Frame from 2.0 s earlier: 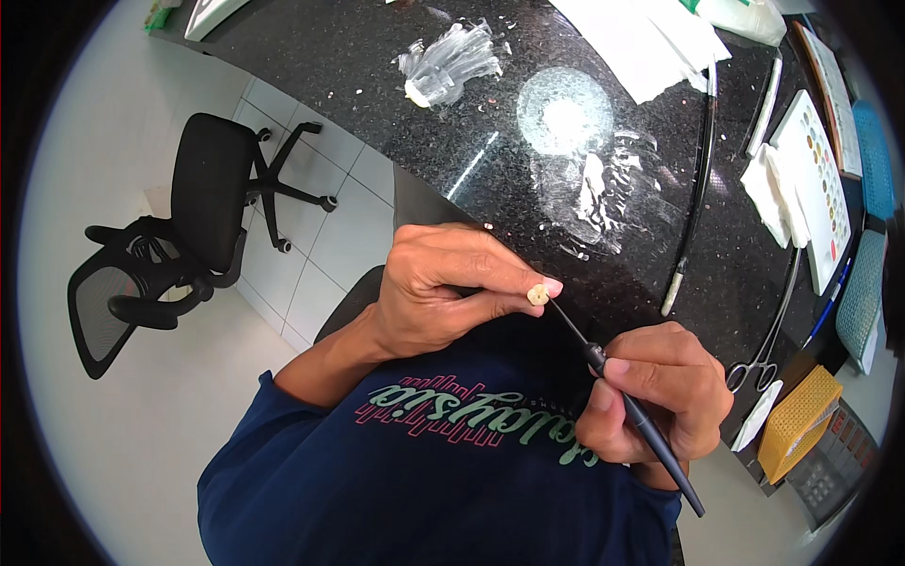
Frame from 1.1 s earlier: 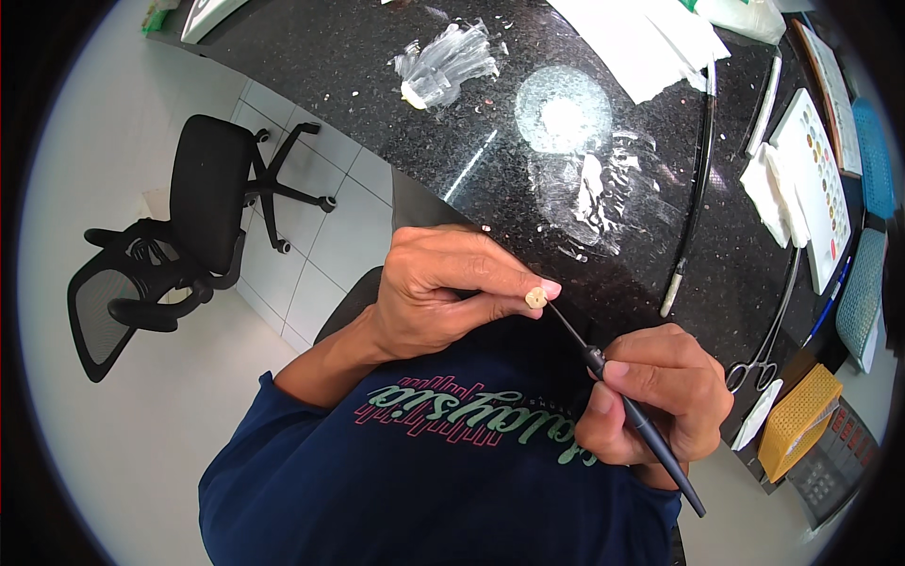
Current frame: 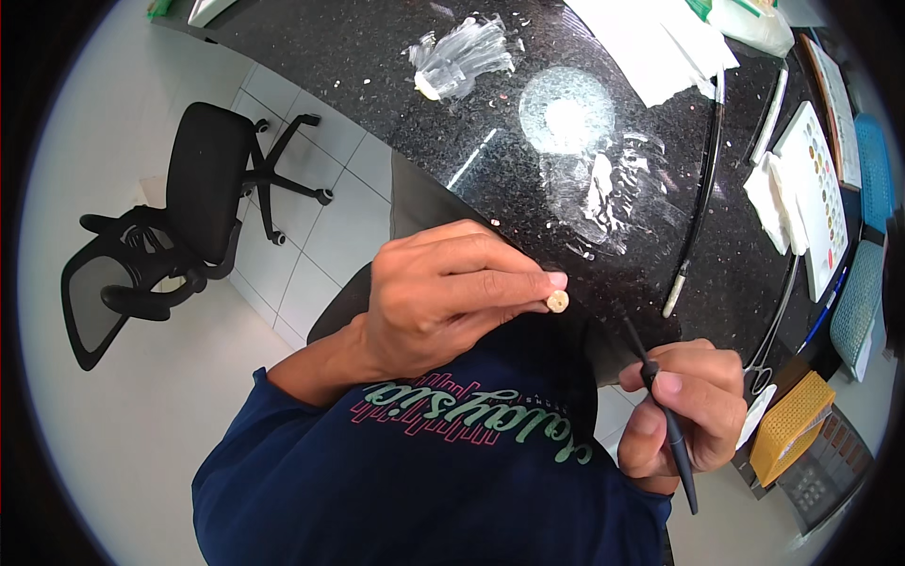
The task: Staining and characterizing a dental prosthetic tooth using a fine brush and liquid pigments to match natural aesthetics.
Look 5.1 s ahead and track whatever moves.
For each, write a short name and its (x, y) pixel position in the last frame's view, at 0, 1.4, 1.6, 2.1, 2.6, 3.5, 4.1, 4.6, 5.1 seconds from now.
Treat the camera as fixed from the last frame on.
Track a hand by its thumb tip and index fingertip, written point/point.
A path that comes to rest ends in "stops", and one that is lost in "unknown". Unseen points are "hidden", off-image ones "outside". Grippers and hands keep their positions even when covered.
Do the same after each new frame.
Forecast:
fine brush with dark blue handle: (667, 410) (640, 420) (649, 418) (619, 404) (608, 403) (616, 398) (634, 400) (741, 498) (736, 461)
prosthetic tooth clamped in metal forceps: (557, 301) hidden (566, 304) (530, 280) (529, 282) (528, 263) (531, 266) (519, 294) (529, 301)
right hand: (618, 395)/(655, 384) (625, 391)/(624, 376) (624, 389)/(638, 376) (568, 378)/(608, 361) (561, 376)/(598, 360) (575, 357)/(603, 346) (595, 371)/(626, 359) (743, 472)/(753, 467) (743, 428)/(752, 423)

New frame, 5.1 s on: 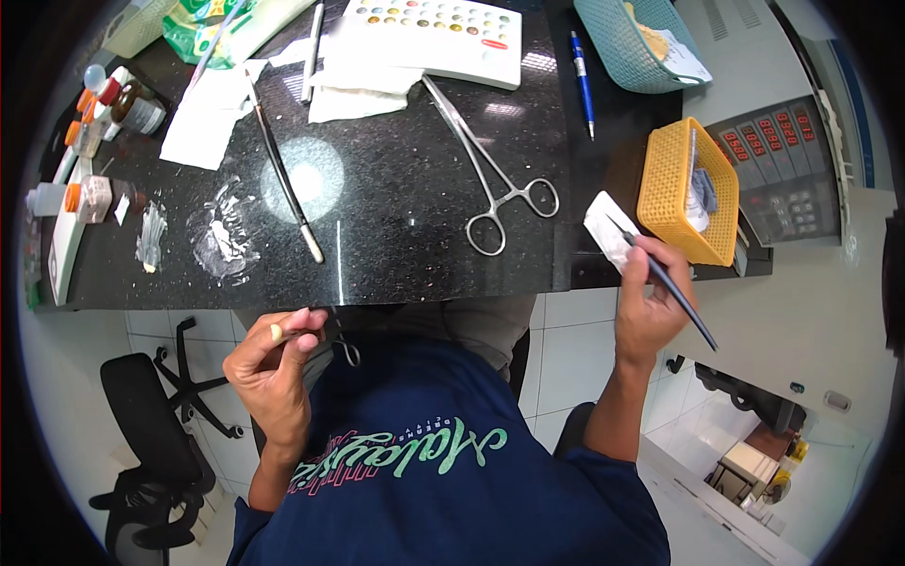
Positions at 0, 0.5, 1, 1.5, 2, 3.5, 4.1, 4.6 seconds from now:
fine brush with dark blue handle: (665, 280) (479, 323) (394, 346) (396, 345) (396, 345) (697, 141) (673, 78) outside
prosthetic tooth clamped in metal forceps: (277, 333) (328, 313) (334, 321) (336, 322) (335, 321) (280, 322) (292, 304) (277, 329)
left hand: (317, 330)/(309, 310) (343, 324)/(335, 310) (345, 326)/(341, 313) (349, 327)/(342, 314) (347, 327)/(340, 313) (292, 325)/(281, 313) (291, 310)/(276, 295) (284, 326)/(281, 315)
right hand: (637, 250)/(640, 237) (446, 338)/(442, 289) (365, 340)/(344, 318) (366, 341)/(346, 319) (365, 340)/(344, 319) (645, 107)/(635, 83) (619, 60)/(599, 35) outside

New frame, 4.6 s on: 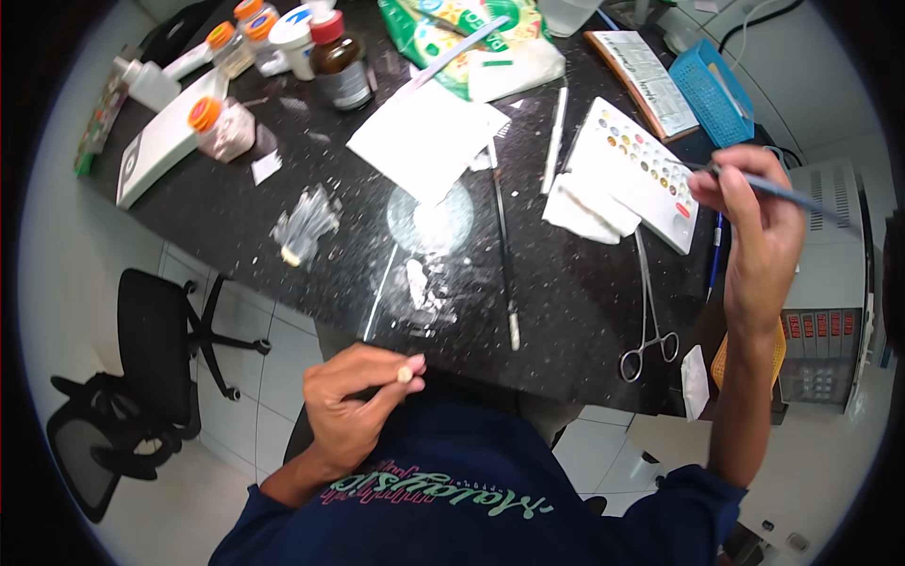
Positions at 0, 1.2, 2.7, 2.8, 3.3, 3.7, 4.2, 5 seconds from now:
fine brush with dark blue handle: (764, 185) (685, 86) (560, 401) (533, 411) (535, 415) stops
prosthetic tooth clamped in metal forceps: (404, 374) (368, 418) (438, 363) (440, 371) (448, 374) stops
left hand: (410, 372)/(416, 364) (386, 403)/(379, 400) (430, 370)/(429, 353) (428, 373)/(426, 354) stops
right hand: (733, 169)/(721, 158) (646, 104)/(645, 109) (537, 406)/(557, 368) (504, 407)/(523, 382) (511, 413)/(523, 387) (508, 413)/(524, 391) stops

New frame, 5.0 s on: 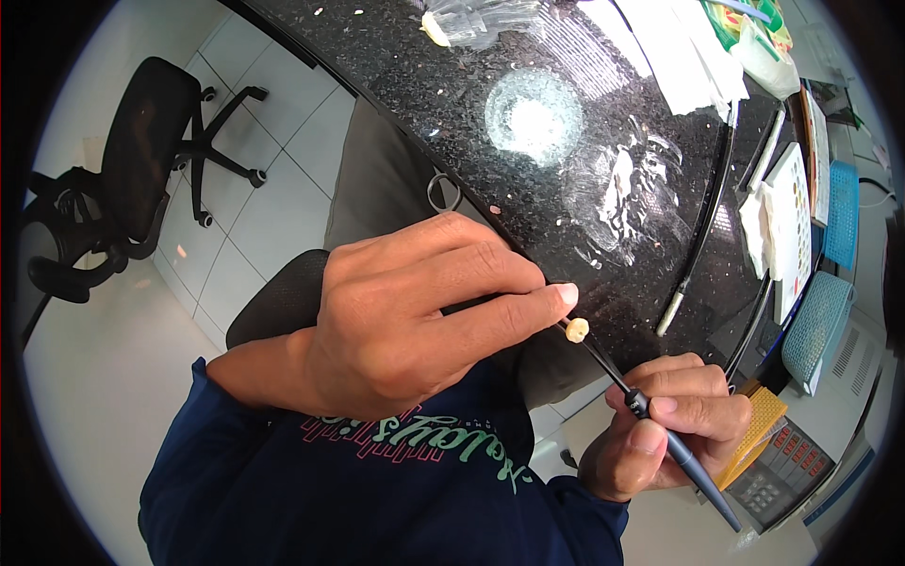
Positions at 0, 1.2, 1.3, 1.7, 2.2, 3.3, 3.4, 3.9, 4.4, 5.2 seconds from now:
fine brush with dark blue handle: (665, 434) (663, 433) (663, 433) (666, 433) (663, 433) (870, 246) (865, 225) (855, 202) (851, 194) (753, 459)
prosthetic tooth clamped in metal forceps: (577, 330) hidden hidden (578, 330) hidden (490, 331) (484, 341) (467, 349) (473, 341) (571, 315)
right hand: (627, 416)/(660, 401) (623, 416)/(657, 399) (622, 418)/(656, 401) (630, 415)/(662, 397) (621, 414)/(661, 401) (849, 218)/(842, 210) (839, 199)/(833, 195) (823, 188)/(820, 190) (819, 182)/(816, 186) (745, 472)/(765, 429)

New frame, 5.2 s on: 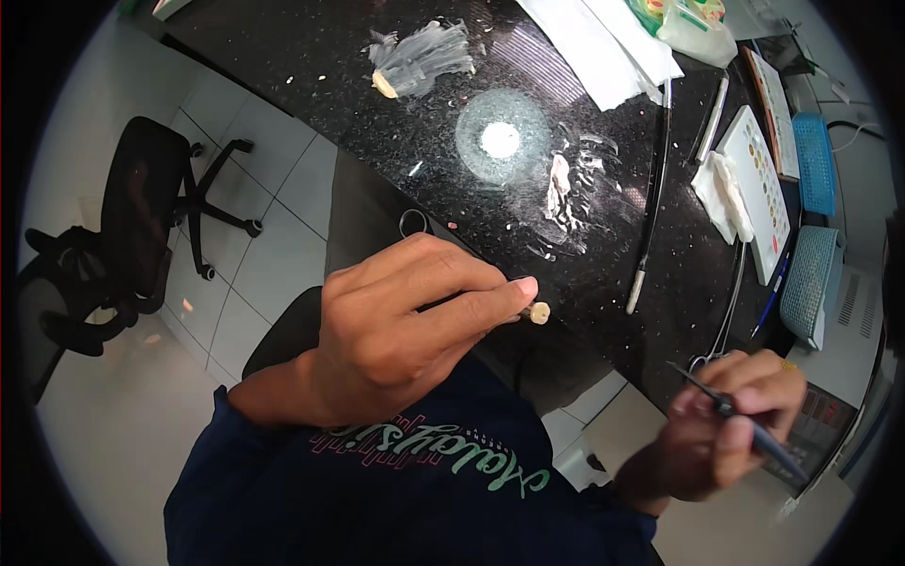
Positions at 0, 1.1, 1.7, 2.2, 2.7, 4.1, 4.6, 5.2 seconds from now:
fine brush with dark blue handle: (741, 419) (657, 392) (656, 391) (652, 392) (652, 392) (653, 394) stops
prosthetic tooth clamped in metal forceps: (539, 313) (550, 324) (551, 325) (551, 326) (550, 328) hidden (551, 328) (551, 327)
right hand: (733, 431)/(750, 388) (628, 375)/(655, 352) (626, 376)/(659, 353) (626, 380)/(656, 359) (624, 375)/(657, 356) (625, 376)/(654, 360) (612, 379)/(648, 362) (605, 381)/(642, 363)

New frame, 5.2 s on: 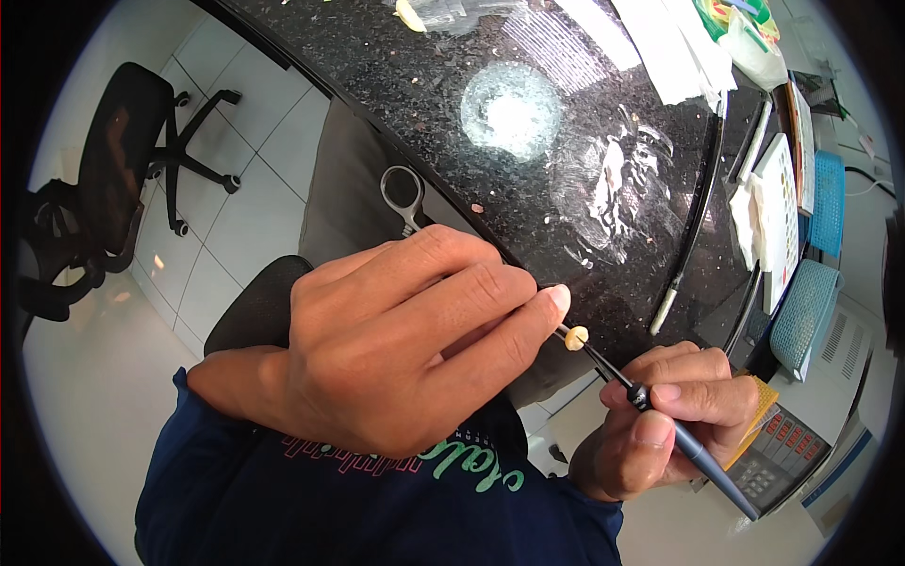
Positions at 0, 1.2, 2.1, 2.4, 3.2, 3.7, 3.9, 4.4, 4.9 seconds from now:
fine brush with dark blue handle: (672, 426) (823, 429) (840, 198) (840, 197) (874, 343) (678, 434) (675, 433) stops
prosthetic tooth clamped in metal forceps: (575, 338) (543, 325) (515, 340) (516, 342) (511, 316) (563, 325) (568, 331) stops
left hand: (510, 314)/(559, 288) (492, 303)/(544, 281) (490, 312)/(517, 310) (491, 315)/(511, 308) (486, 297)/(528, 284) (506, 296)/(553, 280) (507, 302)/(555, 285) (500, 311)/(559, 284) (501, 313)/(559, 287)
right hand: (628, 405)/(672, 390) (827, 415)/(822, 374) (802, 174)/(798, 172) (803, 175)/(798, 174) (864, 316)/(861, 292) (632, 416)/(676, 397) (628, 407)/(670, 390) (620, 399)/(653, 386) (620, 402)/(653, 386)

